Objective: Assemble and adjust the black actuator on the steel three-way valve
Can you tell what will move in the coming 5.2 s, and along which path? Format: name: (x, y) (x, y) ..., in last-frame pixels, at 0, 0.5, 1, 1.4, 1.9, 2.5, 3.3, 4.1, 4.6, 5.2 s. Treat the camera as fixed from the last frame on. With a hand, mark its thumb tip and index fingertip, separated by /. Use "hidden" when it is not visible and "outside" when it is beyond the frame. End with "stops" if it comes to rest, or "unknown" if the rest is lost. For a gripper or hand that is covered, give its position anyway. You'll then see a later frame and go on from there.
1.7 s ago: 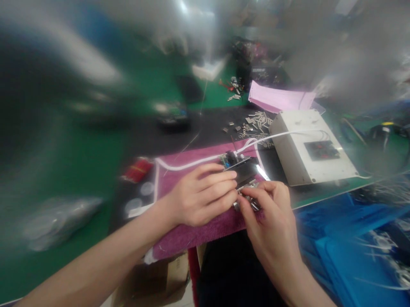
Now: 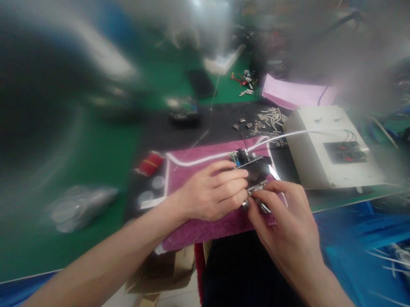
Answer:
left hand: (243, 197)/(246, 195) (243, 199)/(246, 196) (243, 199)/(247, 195) (243, 198)/(247, 194) (243, 199)/(246, 194) (243, 198)/(247, 193) (238, 198)/(242, 191) (242, 194)/(245, 186) stops
right hand: (256, 201)/(255, 194) (255, 200)/(254, 195) (255, 200)/(253, 198) (256, 201)/(254, 197) (255, 201)/(253, 195) (257, 201)/(255, 195) (253, 199)/(253, 192) (255, 200)/(257, 194) (263, 203)/(258, 193) (263, 211)/(268, 195)

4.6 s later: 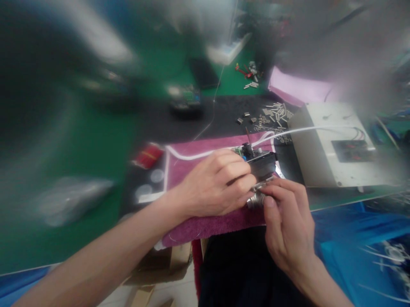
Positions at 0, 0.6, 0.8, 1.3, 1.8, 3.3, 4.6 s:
steel three-way valve with black actuator: (258, 177) (258, 176) (259, 178) (260, 179) (256, 163) (254, 166) (250, 167)
left hand: (253, 198)/(256, 180) (254, 198)/(254, 182) (255, 200)/(255, 182) (248, 188)/(255, 180) (246, 165)/(249, 149) (240, 189)/(247, 154) (236, 173)/(254, 160)
right hand: (268, 200)/(264, 190) (268, 208)/(274, 192) (260, 210)/(275, 184) (263, 202)/(267, 182) (255, 196)/(263, 169) (255, 201)/(264, 173) (273, 136)/(279, 129)

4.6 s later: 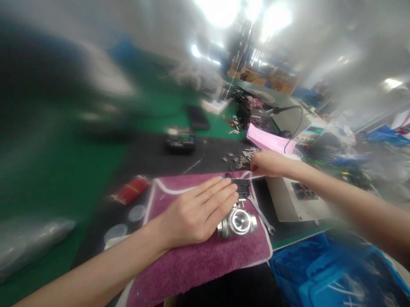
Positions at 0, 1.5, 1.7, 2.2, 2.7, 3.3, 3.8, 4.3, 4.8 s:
right hand: (252, 174)/(256, 169) (252, 210)/(246, 212) (248, 208)/(241, 209) (258, 208)/(245, 204) (255, 177)/(252, 173) (251, 160)/(254, 160) (248, 217)/(251, 220) stops

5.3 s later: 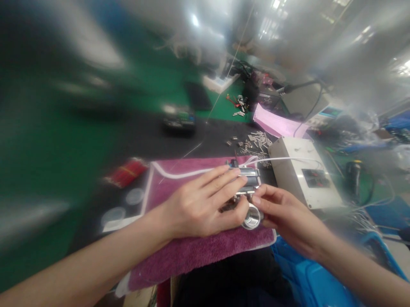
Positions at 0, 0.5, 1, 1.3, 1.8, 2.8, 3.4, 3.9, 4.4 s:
left hand: (235, 208)/(245, 203) (236, 208)/(243, 201) (236, 206)/(242, 201) (236, 207)/(241, 202) (237, 207)/(243, 200) (236, 207)/(240, 200) (234, 205)/(236, 201) stops

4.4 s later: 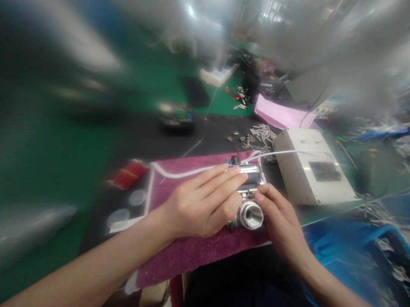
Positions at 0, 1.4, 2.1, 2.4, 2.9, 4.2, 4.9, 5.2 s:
left hand: (236, 206)/(237, 200) (240, 207)/(250, 198) (234, 202)/(251, 194) (230, 200)/(250, 194) (229, 199)/(250, 193) (227, 199)/(251, 193) (227, 198)/(248, 191) (234, 201)/(249, 196)
right hand: (257, 192)/(254, 202) (270, 197)/(269, 189) (284, 216)/(271, 196) (290, 221)/(278, 199) (281, 224)/(276, 207) (321, 215)/(322, 208) (286, 199)/(283, 194) (276, 204)/(273, 198)

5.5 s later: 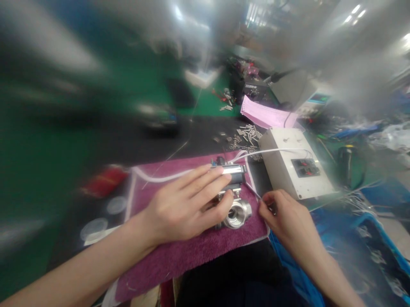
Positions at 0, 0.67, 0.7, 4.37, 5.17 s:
small steel wrench: (258, 195) (297, 199) (293, 200) (264, 194) (263, 199)
right hand: (262, 203)/(265, 203) (296, 200)/(297, 196) (293, 202)/(295, 197) (284, 206)/(267, 198) (303, 213)/(267, 197)

